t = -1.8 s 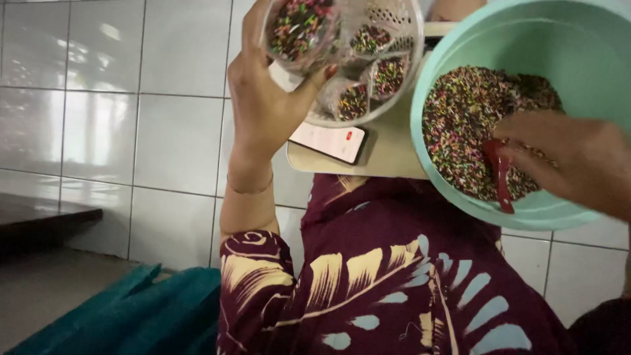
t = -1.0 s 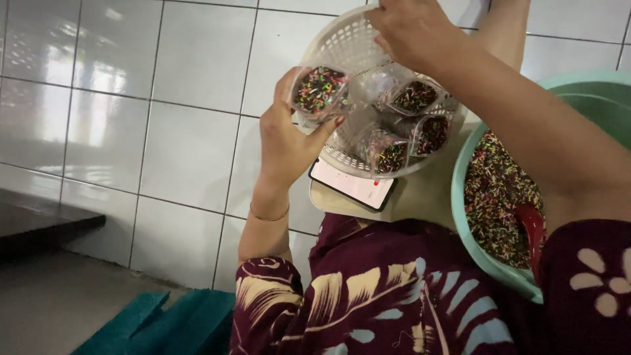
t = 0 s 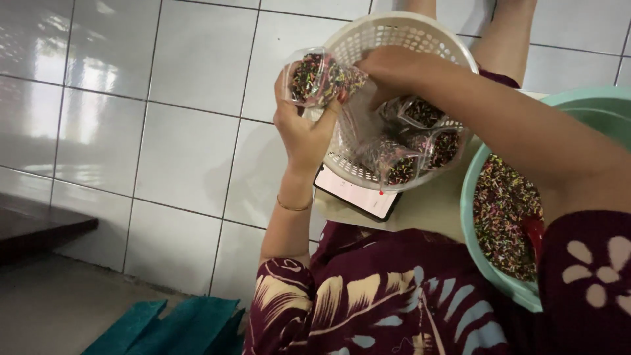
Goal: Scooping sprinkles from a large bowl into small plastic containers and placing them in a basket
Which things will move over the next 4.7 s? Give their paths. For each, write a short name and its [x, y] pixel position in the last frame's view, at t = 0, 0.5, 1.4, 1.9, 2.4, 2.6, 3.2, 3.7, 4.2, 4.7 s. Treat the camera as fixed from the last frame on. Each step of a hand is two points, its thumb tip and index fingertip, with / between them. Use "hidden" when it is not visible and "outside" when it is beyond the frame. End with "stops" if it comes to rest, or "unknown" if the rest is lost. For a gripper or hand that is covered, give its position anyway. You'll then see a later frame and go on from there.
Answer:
clear zip bag full of sprinkles: [319, 79] [321, 81] [335, 87] [355, 100] [362, 106] [361, 109] [359, 141] [356, 139] [354, 140] [370, 148]
clear zip bag full of sprinkles: [421, 111] [421, 111] [421, 111] [421, 111] [399, 129] [403, 123] [404, 129] stops
near-empty clear zip bag with red seal: hidden hidden hidden hidden hidden hidden hidden [365, 88] [406, 77] [466, 99]
left hand: [337, 97]/[292, 65] [341, 100]/[298, 68] [350, 108]/[318, 71] [356, 125]/[344, 82] [371, 130]/[355, 88] [369, 133]/[356, 94] [367, 161]/[365, 106] [346, 157]/[353, 112] [362, 160]/[354, 105] [362, 143]/[382, 112]
right hand: [373, 115]/[366, 78] [372, 114]/[377, 89] [362, 70]/[369, 76] [379, 94]/[389, 59] [416, 114]/[412, 119] [416, 101]/[417, 105] [408, 106]/[401, 93] [392, 85]/[399, 94] [430, 70]/[430, 65] [508, 92]/[518, 83]

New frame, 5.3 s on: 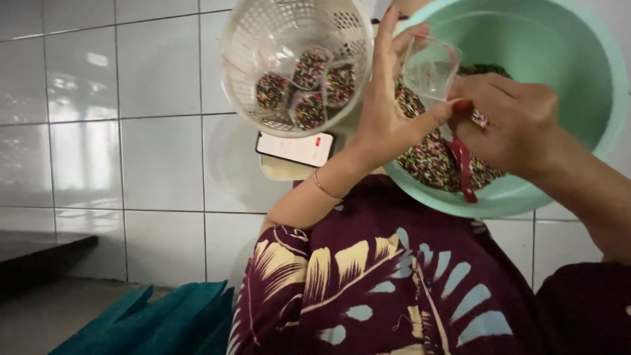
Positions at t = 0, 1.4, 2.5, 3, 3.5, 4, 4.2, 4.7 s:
red plastic spoon: [463, 170] [485, 106] [473, 103] [562, 51] [469, 87] [520, 73] [561, 52] [478, 141]
near-empty clear zip bag with red seal: [430, 69] [439, 92] [437, 89] [438, 93] [431, 87] [435, 90] [437, 92] [426, 86]
left hand: [457, 102]/[391, 8] [459, 125]/[438, 38] [455, 115]/[441, 40] [459, 124]/[443, 41] [453, 112]/[434, 36] [455, 117]/[439, 38] [457, 119]/[443, 42] [442, 110]/[429, 39]
right hand: [456, 98]/[451, 94] [488, 109]/[472, 98] [473, 107]/[458, 103] [582, 54]/[563, 39] [462, 95]/[442, 92] [533, 75]/[516, 64] [579, 51]/[563, 39] [480, 154]/[463, 140]

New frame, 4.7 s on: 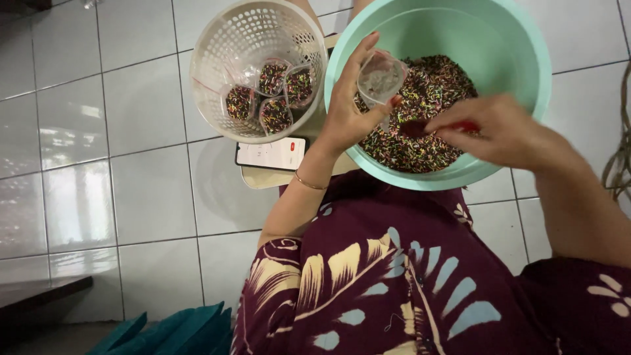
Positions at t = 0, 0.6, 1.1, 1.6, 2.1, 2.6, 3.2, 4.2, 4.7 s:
red plastic spoon: [441, 128] [433, 105] [488, 61] [447, 85] [450, 97] [461, 62] [446, 78] [423, 87] [456, 40]
near-empty clear zip bag with red seal: [381, 80] [384, 91] [388, 92] [386, 92] [387, 92] [391, 91] [411, 93] [368, 81] [368, 82]
left hand: [400, 100]/[375, 38] [406, 109]/[380, 53] [407, 116]/[383, 53] [405, 111]/[381, 54] [409, 113]/[385, 52] [409, 116]/[377, 49] [417, 111]/[397, 55] [397, 91]/[364, 37] [397, 98]/[367, 41]
right hand: [442, 138]/[427, 129] [432, 108]/[419, 106] [528, 56]/[507, 47] [448, 91]/[441, 83] [455, 97]/[443, 95] [467, 58]/[460, 55] [448, 74]/[438, 72] [417, 86]/[413, 87] [475, 28]/[465, 29]

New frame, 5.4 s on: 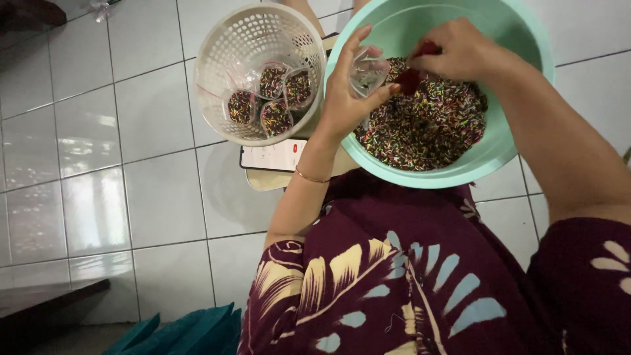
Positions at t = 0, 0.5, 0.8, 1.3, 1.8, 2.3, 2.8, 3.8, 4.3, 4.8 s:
red plastic spoon: [417, 67] [428, 42] [430, 17] [415, 53] [417, 47] [428, 17] [418, 38] [418, 47] [429, 16] [427, 22]
left hand: [398, 89]/[367, 30] [398, 93]/[368, 31] [399, 97]/[371, 30] [399, 90]/[367, 30] [398, 89]/[366, 30] [398, 92]/[369, 32] [387, 79]/[351, 26] [392, 85]/[361, 30] [398, 89]/[365, 31] [390, 84]/[353, 27]
right hand: [412, 62]/[411, 61] [450, 16]/[441, 22] outside [418, 44]/[410, 43] [423, 30]/[419, 33] outside/[453, 8] [420, 36]/[417, 31] [427, 27]/[422, 35] outside/[459, 5] [440, 12]/[440, 16]

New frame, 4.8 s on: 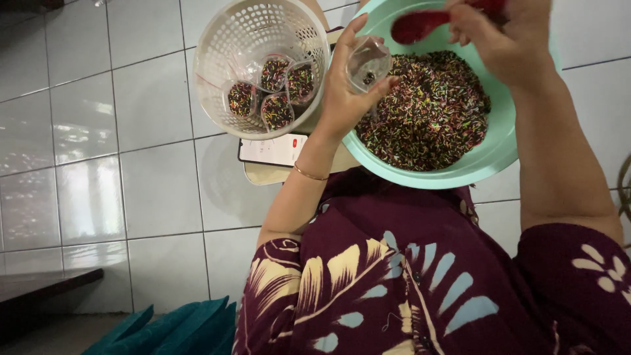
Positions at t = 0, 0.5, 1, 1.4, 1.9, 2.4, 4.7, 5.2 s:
red plastic spoon: [439, 19] [417, 56] [431, 48] [445, 17] [446, 10] [423, 60] hidden [434, 35]
near-empty clear zip bag with red seal: [368, 65] [370, 67] [373, 69] [375, 70] [364, 62] [374, 68] stops
left hand: [399, 81]/[363, 20] [401, 78]/[368, 23] [403, 81]/[373, 23] [404, 84]/[373, 24] [395, 78]/[361, 20] [405, 85]/[377, 25] [411, 85]/[381, 27] [403, 84]/[372, 26]
right hand: [453, 8]/[453, 13] [417, 52]/[413, 49] [434, 27]/[430, 36] outside/[479, 1] outside/[470, 2] [417, 54]/[428, 61] unknown

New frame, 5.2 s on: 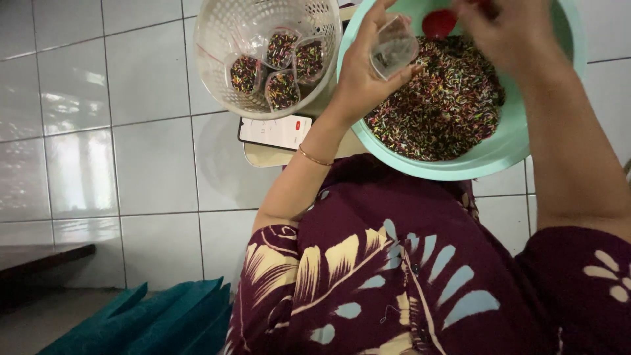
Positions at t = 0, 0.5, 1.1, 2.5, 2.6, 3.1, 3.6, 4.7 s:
red plastic spoon: [454, 17] [434, 39] [452, 22] [443, 44] [447, 38] outside [455, 25] outside
right hand: [456, 6]/outside [428, 32]/[430, 35] outside [443, 27]/[443, 33] [458, 14]/[452, 22] outside [457, 11]/[457, 13] outside

